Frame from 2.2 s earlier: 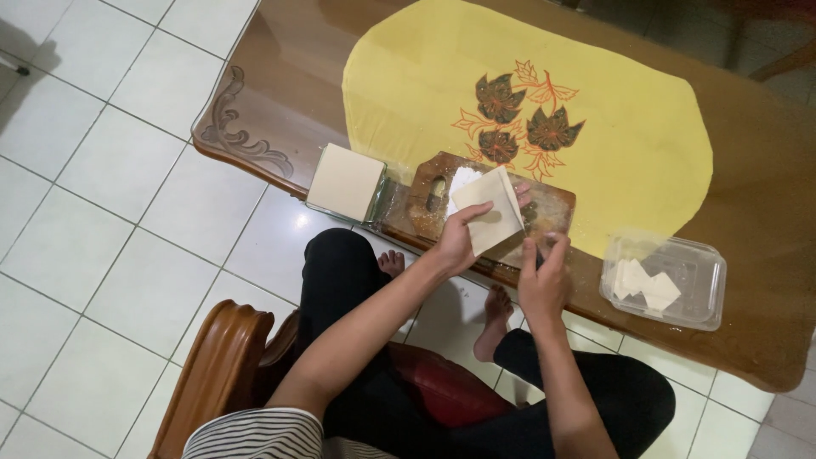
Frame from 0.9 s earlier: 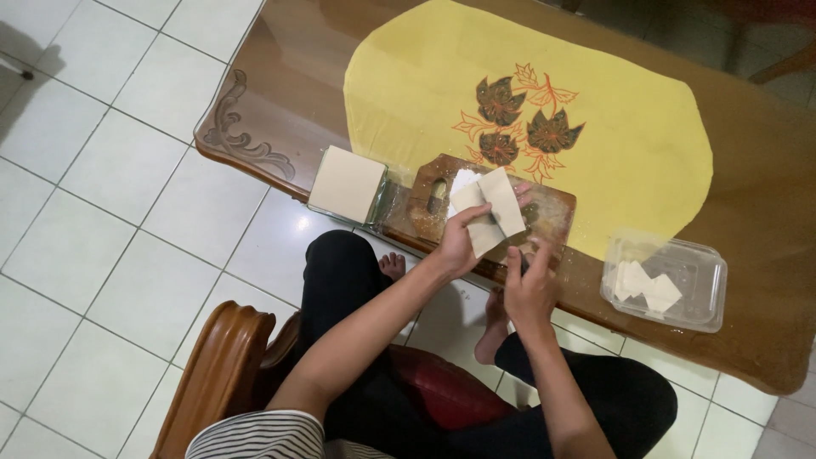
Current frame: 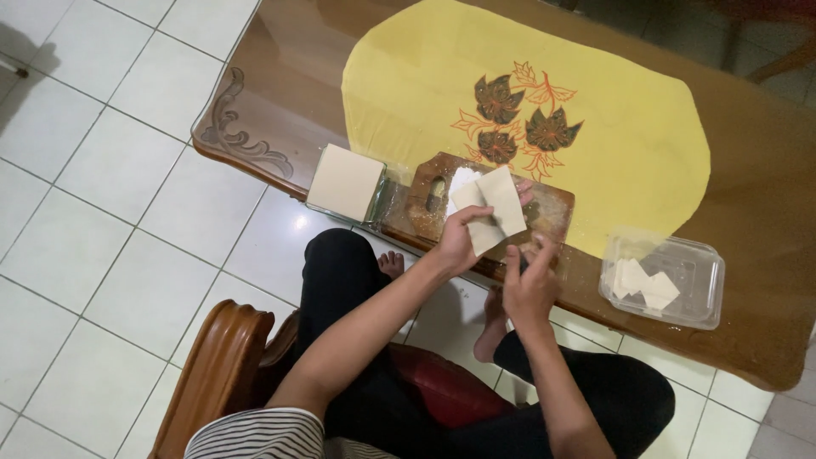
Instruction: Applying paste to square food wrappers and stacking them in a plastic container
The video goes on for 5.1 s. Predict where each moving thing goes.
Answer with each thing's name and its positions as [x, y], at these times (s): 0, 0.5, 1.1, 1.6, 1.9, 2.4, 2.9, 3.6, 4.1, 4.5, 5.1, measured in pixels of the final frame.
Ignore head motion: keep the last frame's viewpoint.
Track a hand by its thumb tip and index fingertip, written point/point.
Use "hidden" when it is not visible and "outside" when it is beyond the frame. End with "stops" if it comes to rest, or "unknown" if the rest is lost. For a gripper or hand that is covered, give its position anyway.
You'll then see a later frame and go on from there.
knife with dark handle: [507, 240] [509, 236] [529, 234] [531, 235] [512, 236] [512, 237] [515, 234] [532, 240] [514, 238] [520, 238] [532, 230]
left hand: [499, 193]/[517, 176] [503, 192]/[526, 182] [495, 208]/[509, 202] [494, 200]/[521, 181] [497, 192]/[521, 179] [499, 194]/[522, 180] [501, 202]/[523, 195] [506, 197]/[530, 184] [501, 210]/[520, 198] [506, 210]/[529, 198] [499, 213]/[513, 205]
right hand: [511, 247]/[534, 235] [516, 244]/[536, 234] [527, 237]/[548, 229] [531, 239]/[552, 232] [516, 243]/[536, 232] [518, 244]/[535, 235] [519, 241]/[539, 232] [532, 241]/[551, 235] [518, 243]/[538, 233] [522, 239]/[542, 231] [534, 237]/[555, 230]

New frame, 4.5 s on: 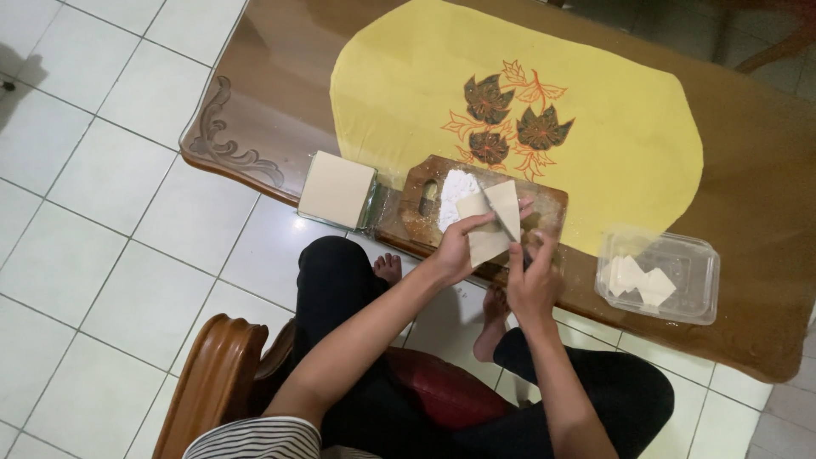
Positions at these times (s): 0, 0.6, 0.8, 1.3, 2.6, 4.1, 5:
knife with dark handle: [513, 238] [525, 229] [522, 235] [515, 238] [533, 228] [514, 233] [525, 231]
left hand: [497, 211]/[520, 198] [491, 213]/[505, 205] [502, 209]/[522, 201] [503, 193]/[522, 187] [494, 207]/[510, 200] [495, 214]/[507, 209] [494, 200]/[508, 190]
right hand: [514, 239]/[535, 230] [526, 236]/[548, 229] [522, 239]/[543, 229] [515, 239]/[540, 228] [532, 234]/[554, 225] [519, 238]/[538, 229] [527, 232]/[547, 224]

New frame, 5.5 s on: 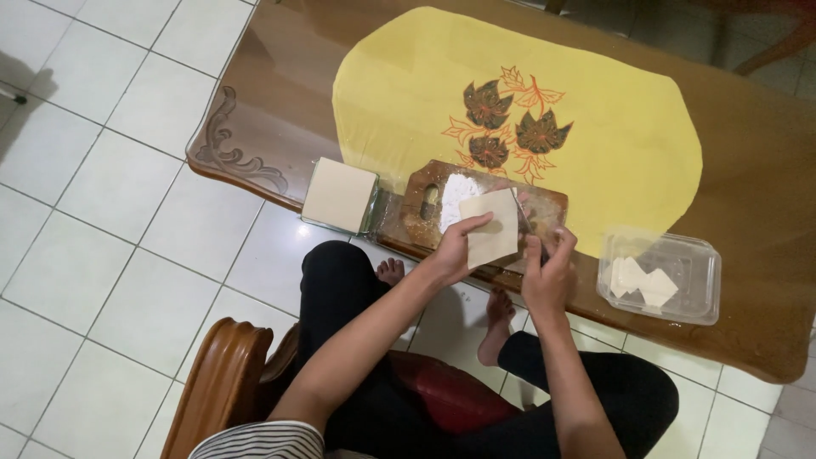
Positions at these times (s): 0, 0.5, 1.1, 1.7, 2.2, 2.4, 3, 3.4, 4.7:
knife with dark handle: [530, 232] [513, 237] [542, 229] [531, 236] [538, 234] [521, 230] [508, 237] [506, 237] [567, 203]
left hand: [491, 215]/[504, 211] [508, 206]/[526, 202] [497, 208]/[509, 177] [490, 218]/[500, 212] [506, 207]/[515, 196] [484, 220]/[493, 212] [492, 215]/[504, 207] [492, 218]/[506, 180] [495, 215]/[495, 206]
right hand: [530, 237]/[551, 230] [518, 243]/[537, 233] [541, 233]/[558, 226] [530, 237]/[549, 231] [535, 237]/[556, 230] [519, 235]/[548, 225] [511, 239]/[532, 227] [507, 244]/[535, 226] [566, 229]/[591, 214]

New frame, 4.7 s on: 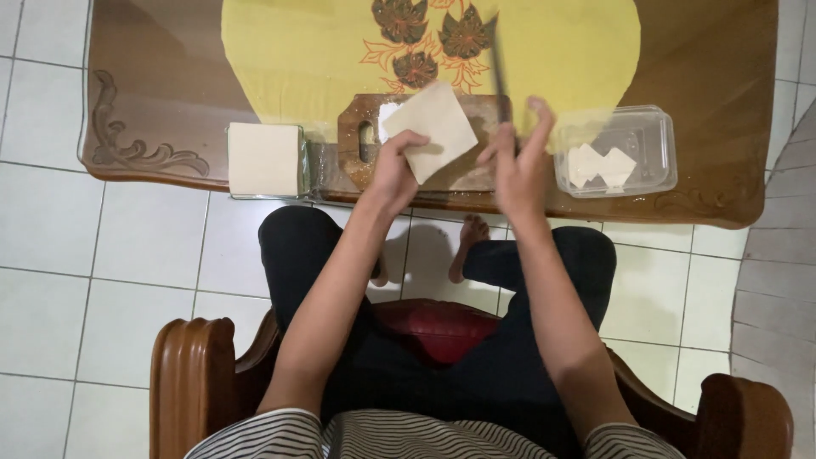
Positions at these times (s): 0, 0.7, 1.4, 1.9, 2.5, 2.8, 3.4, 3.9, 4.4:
square dough wrapper: [430, 131] [412, 128] [421, 132] [419, 131] [424, 133] [422, 136] [421, 136] stops
knife with dark handle: [502, 96] [447, 150] [437, 157] [463, 138] [457, 144] [446, 151] [433, 159] [447, 157] [450, 149]
left hand: [434, 132]/[435, 124] [410, 122]/[422, 93] [420, 130]/[418, 75] [418, 127]/[409, 70] [424, 132]/[421, 74] [424, 135]/[418, 78] [419, 132]/[415, 79] [414, 125]/[410, 77] [403, 118]/[403, 75]
right hand: [506, 124]/[530, 101] [444, 152]/[479, 99] [441, 166]/[472, 124] [463, 141]/[502, 101] [460, 144]/[492, 105] [448, 152]/[479, 113] [439, 166]/[467, 127] [452, 154]/[480, 120] [453, 153]/[478, 119]

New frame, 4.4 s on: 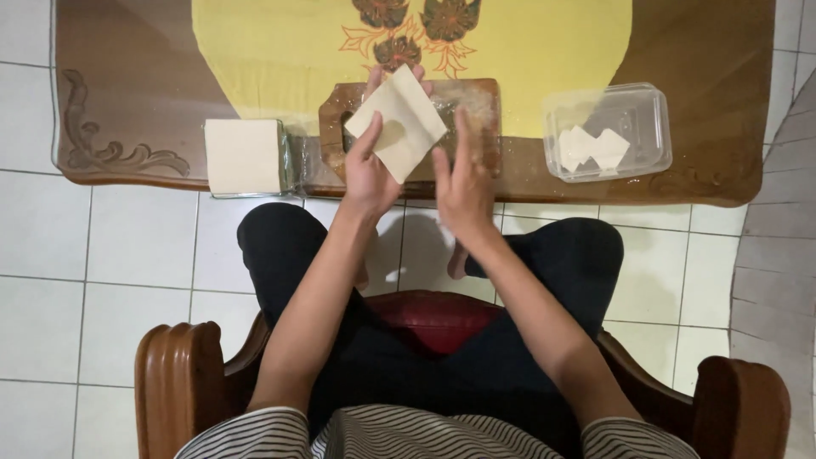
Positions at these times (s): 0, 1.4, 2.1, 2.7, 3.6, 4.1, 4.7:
square dough wrapper: [396, 124] [390, 120] [392, 118] [400, 125] [422, 122] [438, 137] [395, 112]
knife with dark handle: [433, 140] [441, 129] [445, 128] [427, 148] [501, 100] [499, 92] [447, 132]
left hand: [381, 111]/[380, 64] [355, 106]/[363, 63] [359, 106]/[366, 63] [388, 110]/[387, 66] [362, 110]/[408, 71] [435, 130]/[453, 138] [371, 105]/[411, 78]
right hand: [437, 144]/[462, 108] [449, 138]/[479, 103] [449, 136]/[488, 100] [431, 153]/[456, 112] [451, 134]/[482, 100] [465, 115]/[519, 56] [450, 139]/[465, 97]

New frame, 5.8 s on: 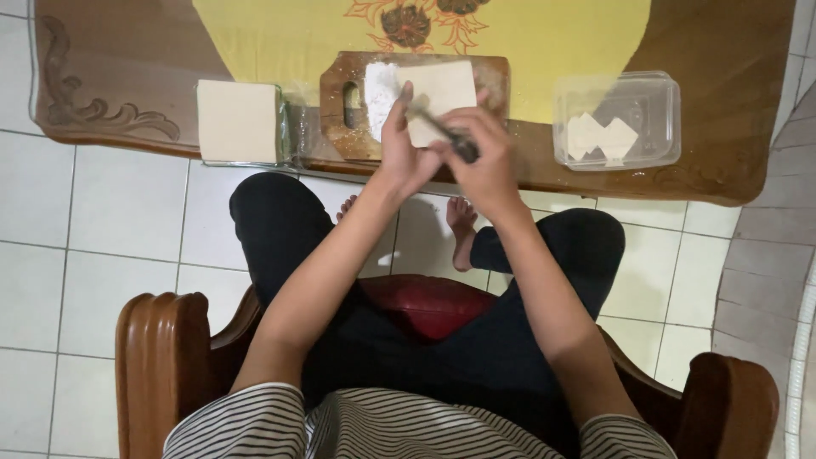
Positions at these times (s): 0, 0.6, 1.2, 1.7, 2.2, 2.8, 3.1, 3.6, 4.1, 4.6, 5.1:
square dough wrapper: [439, 98] [414, 85] [413, 87] [419, 93] [422, 106] stops
knife with dark handle: [441, 130] [461, 109] [456, 117] [454, 120] [452, 121] [447, 121] [454, 118] [468, 108] [455, 112] [475, 100] [492, 93]
left hand: [411, 87]/[463, 88] [416, 109]/[414, 102] [416, 106]/[433, 95] [422, 116]/[433, 108] [427, 120]/[444, 122] [426, 117]/[444, 117] [427, 123]/[441, 124] [428, 122]/[445, 121] [428, 120]/[445, 117] [430, 121]/[451, 112] [378, 77]/[438, 60]
right hand: [427, 143]/[441, 128] [465, 118]/[511, 74] [454, 117]/[489, 72] [458, 119]/[499, 75] [458, 121]/[488, 76] [456, 122]/[481, 80] [463, 117]/[490, 77] [471, 105]/[501, 66] [462, 117]/[488, 77] [479, 104]/[504, 69] [448, 130]/[483, 86]

